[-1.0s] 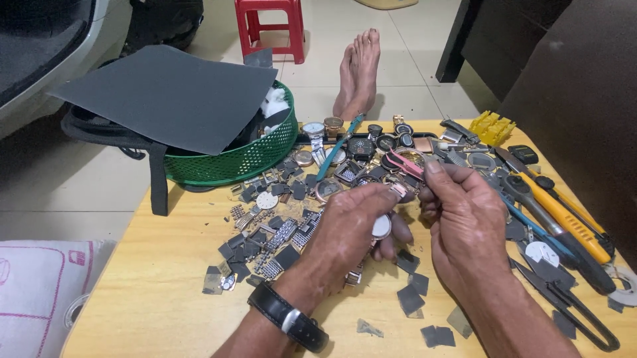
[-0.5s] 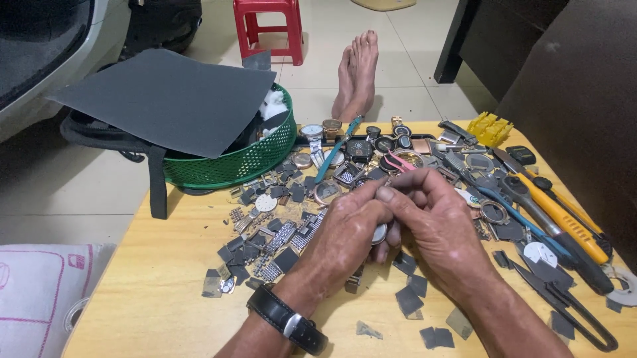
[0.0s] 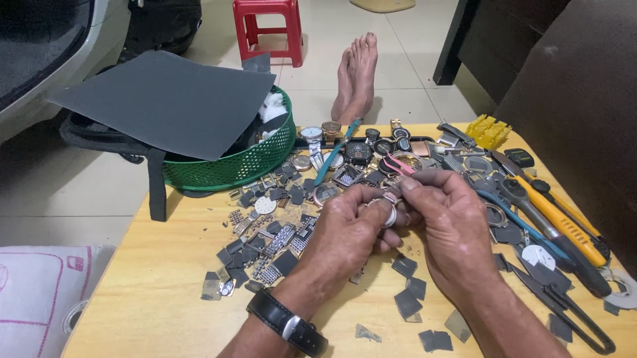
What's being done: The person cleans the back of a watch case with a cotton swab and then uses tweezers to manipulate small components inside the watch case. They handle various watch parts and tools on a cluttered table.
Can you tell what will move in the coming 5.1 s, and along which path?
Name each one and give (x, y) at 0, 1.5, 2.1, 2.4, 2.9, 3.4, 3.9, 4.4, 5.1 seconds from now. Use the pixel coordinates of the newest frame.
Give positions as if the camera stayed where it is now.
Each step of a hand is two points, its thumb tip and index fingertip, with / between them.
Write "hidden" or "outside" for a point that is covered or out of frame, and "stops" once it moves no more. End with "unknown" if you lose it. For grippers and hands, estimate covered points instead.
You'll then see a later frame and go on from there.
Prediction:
small dark gray sandpaper piece: (399, 183) (399, 188) (396, 191) (402, 190) (409, 189) (415, 188) (421, 187) (430, 181) (401, 186)
left hand: (388, 207)/(394, 204) (393, 218)/(394, 188) (390, 213)/(392, 191) (395, 222)/(390, 193) (389, 215)/(377, 184) (393, 221)/(384, 187) (392, 226)/(400, 207) (401, 217)/(395, 197) (405, 224)/(391, 188)
right hand: (410, 189)/(413, 175) (404, 187)/(406, 176) (406, 180)/(410, 179) (413, 179)/(424, 176) (406, 187)/(418, 168) (419, 184)/(436, 173) (431, 183)/(440, 170) (446, 167)/(442, 173) (410, 186)/(423, 176)

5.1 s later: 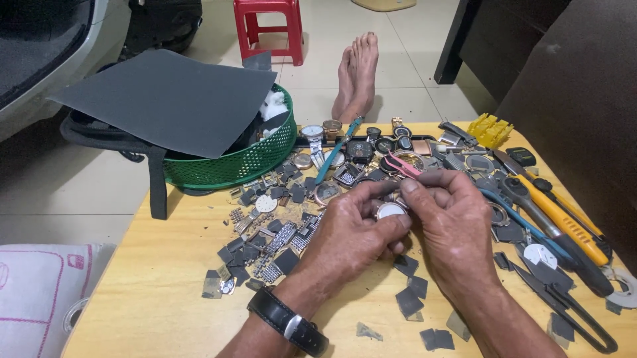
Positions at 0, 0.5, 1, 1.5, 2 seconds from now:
small dark gray sandpaper piece: (402, 185) (417, 180) (432, 175) (431, 173) hidden
left hand: (406, 223)/(392, 187) (403, 228)/(392, 189) (405, 235)/(403, 204) (401, 226)/(403, 200) (396, 226)/(395, 191)
right hand: (411, 185)/(424, 175) (414, 184)/(428, 170) (438, 173)/(442, 171) (441, 168)/(436, 172) (392, 185)/(409, 180)

